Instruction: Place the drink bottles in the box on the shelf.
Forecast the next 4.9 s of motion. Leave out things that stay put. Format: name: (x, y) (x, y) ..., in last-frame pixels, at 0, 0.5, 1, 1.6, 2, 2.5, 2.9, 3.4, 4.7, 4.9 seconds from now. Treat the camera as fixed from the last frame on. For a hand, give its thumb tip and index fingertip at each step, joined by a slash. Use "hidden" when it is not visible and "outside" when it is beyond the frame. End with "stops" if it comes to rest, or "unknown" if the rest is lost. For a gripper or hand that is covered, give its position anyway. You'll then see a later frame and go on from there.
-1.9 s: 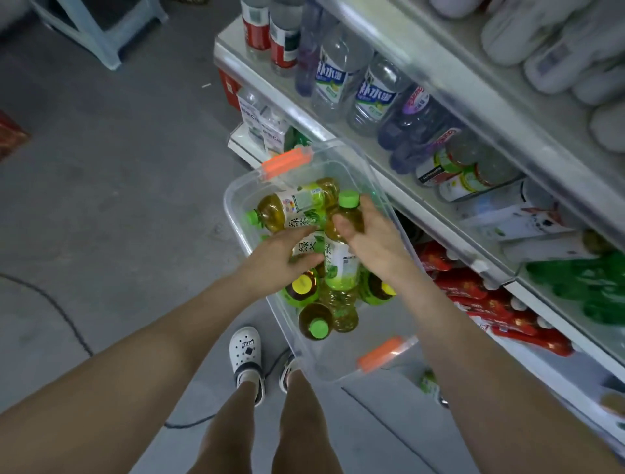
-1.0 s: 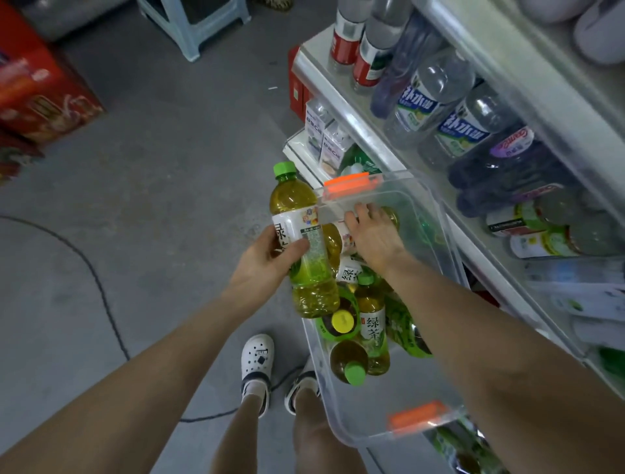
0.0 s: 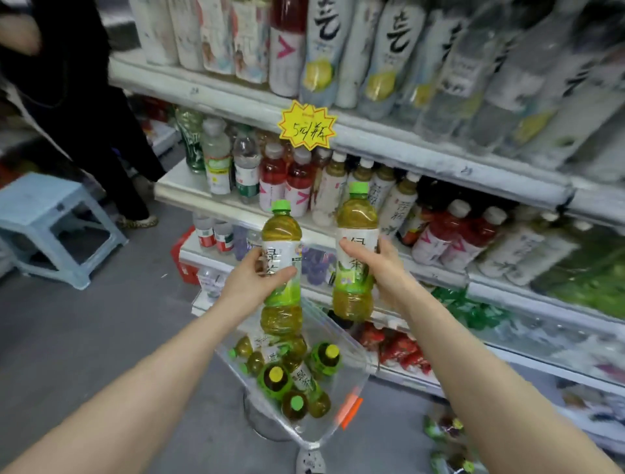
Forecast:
small green tea bottle with green cap: (281, 269) (382, 126) outside outside outside outside outside outside hidden hidden
small green tea bottle with green cap: (355, 252) (578, 55) hidden outside outside outside hidden hidden hidden hidden
left hand: (300, 269)/(278, 253) (422, 129)/(385, 95) outside outside outside outside outside outside (259, 272)/(257, 254) (254, 326)/(253, 311)
right hand: (338, 246)/(347, 237) (510, 64)/(536, 40) outside outside outside outside outside outside (335, 279)/(340, 261) (310, 332)/(310, 313)

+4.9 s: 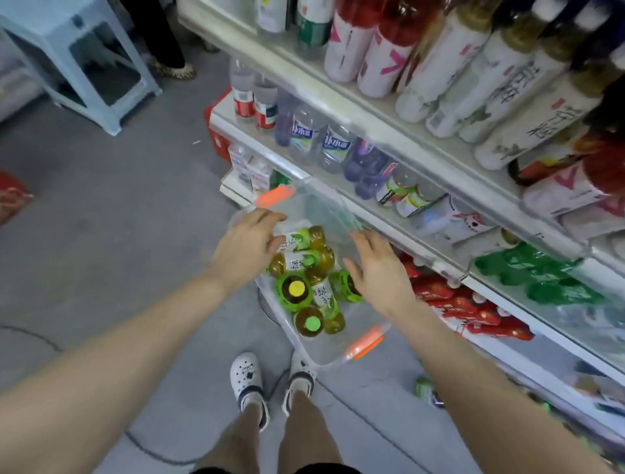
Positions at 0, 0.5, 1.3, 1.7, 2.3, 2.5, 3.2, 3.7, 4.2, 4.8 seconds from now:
small green tea bottle with green cap: (325, 298) (324, 298) (289, 215) (248, 216) (246, 221) (251, 225) (533, 126) hidden hidden hidden
small green tea bottle with green cap: (296, 240) (296, 240) (296, 240) (287, 241) (299, 239) (325, 239) outside hidden hidden hidden
left hand: (282, 238)/(283, 218) (274, 266)/(275, 257) (306, 234)/(282, 207) (262, 218)/(249, 213) (257, 222)/(243, 215) (266, 225)/(253, 216) (529, 141)/(511, 94) unknown
right hand: (349, 262)/(353, 239) (302, 274)/(317, 271) (283, 192)/(292, 184) (291, 239)/(284, 221) (293, 245)/(303, 230) (309, 236)/(318, 233) outside unknown

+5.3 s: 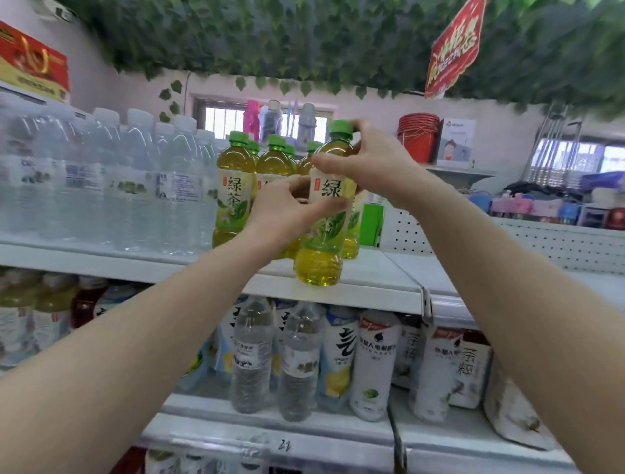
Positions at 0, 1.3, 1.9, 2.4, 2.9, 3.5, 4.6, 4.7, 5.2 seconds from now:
small green tea bottle with green cap: (327, 205) (345, 210) (348, 215) stops
left hand: (345, 197)/(328, 184) (316, 249)/(303, 220) (166, 327)/(170, 295) outside outside outside outside outside outside
right hand: (308, 159)/(336, 135) (339, 179)/(350, 148) (264, 308)/(280, 276) outside outside outside outside outside outside

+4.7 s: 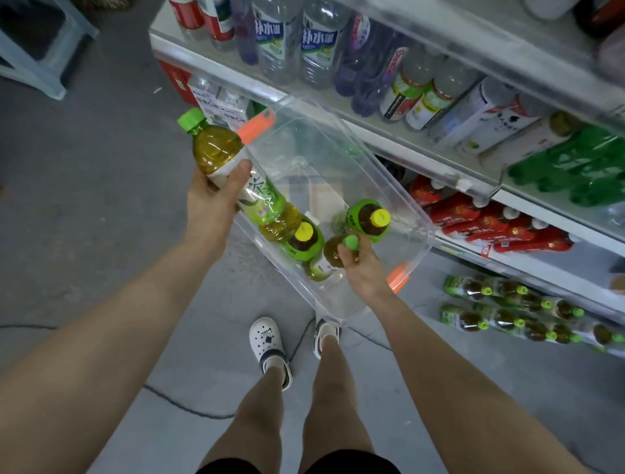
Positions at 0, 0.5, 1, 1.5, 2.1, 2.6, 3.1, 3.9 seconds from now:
small green tea bottle with green cap: (242, 178) (250, 185) (328, 154) hidden hidden hidden hidden hidden
small green tea bottle with green cap: (332, 256) (342, 259) (465, 211) hidden hidden hidden hidden hidden
left hand: (251, 163)/(235, 157) (259, 175)/(243, 167) (379, 136)/(331, 101) unknown
right hand: (338, 249)/(348, 234) (325, 261)/(356, 235) (486, 182)/(531, 148) unknown

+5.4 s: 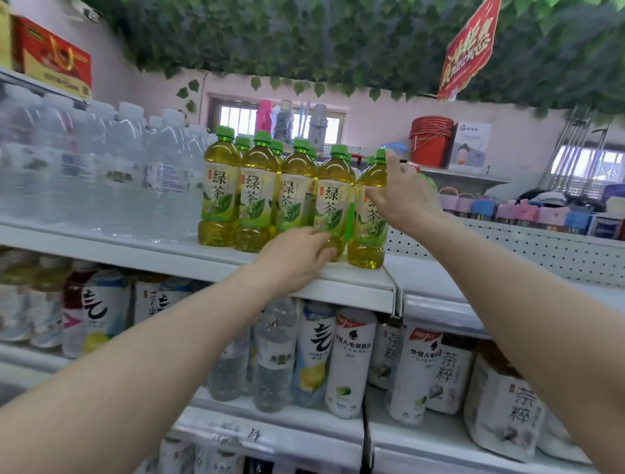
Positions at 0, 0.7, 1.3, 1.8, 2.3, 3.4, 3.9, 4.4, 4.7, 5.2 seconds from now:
large green plum tea bottle with yellow cap: outside outside outside outside outside outside outside (246, 418) (346, 286) (362, 237)
large green plum tea bottle with yellow cap: outside outside outside outside outside outside outside (476, 345) (512, 213) (434, 221)
left hand: (336, 245)/(331, 229) (46, 427)/(65, 393) outside outside outside outside outside (278, 388)/(258, 297) (396, 246)/(328, 205) (397, 195)/(344, 181)
right hand: (365, 188)/(388, 150) (194, 421)/(215, 363) outside outside outside outside outside (474, 319)/(532, 260) (521, 191)/(555, 156) (435, 198)/(450, 177)

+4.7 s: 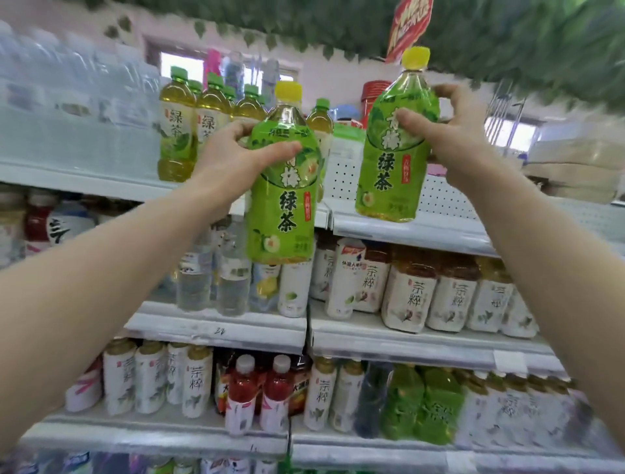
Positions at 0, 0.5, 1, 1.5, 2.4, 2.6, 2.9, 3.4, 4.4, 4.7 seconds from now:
large green plum tea bottle with yellow cap: (283, 178) (299, 158) (305, 160) (346, 144) (360, 157) (362, 158) (360, 159) (363, 158) (378, 207) hidden
large green plum tea bottle with yellow cap: (396, 139) (360, 159) (352, 158) (369, 177) hidden hidden hidden hidden hidden hidden
left hand: (312, 144)/(272, 129) (321, 123)/(287, 118) (331, 125)/(290, 120) (361, 112)/(338, 107) (346, 192)/(364, 151) (347, 191)/(365, 150) (347, 190)/(366, 151) (351, 186)/(362, 151) (475, 325)/(472, 280) (587, 404)/(583, 357)
right hand: (396, 119)/(423, 99) (359, 138)/(373, 123) (351, 134)/(367, 111) (348, 138)/(355, 108) (356, 135)/(373, 86) (357, 137)/(366, 95) (355, 142)/(362, 103) (368, 140)/(364, 116) (584, 365)/(574, 314) outside

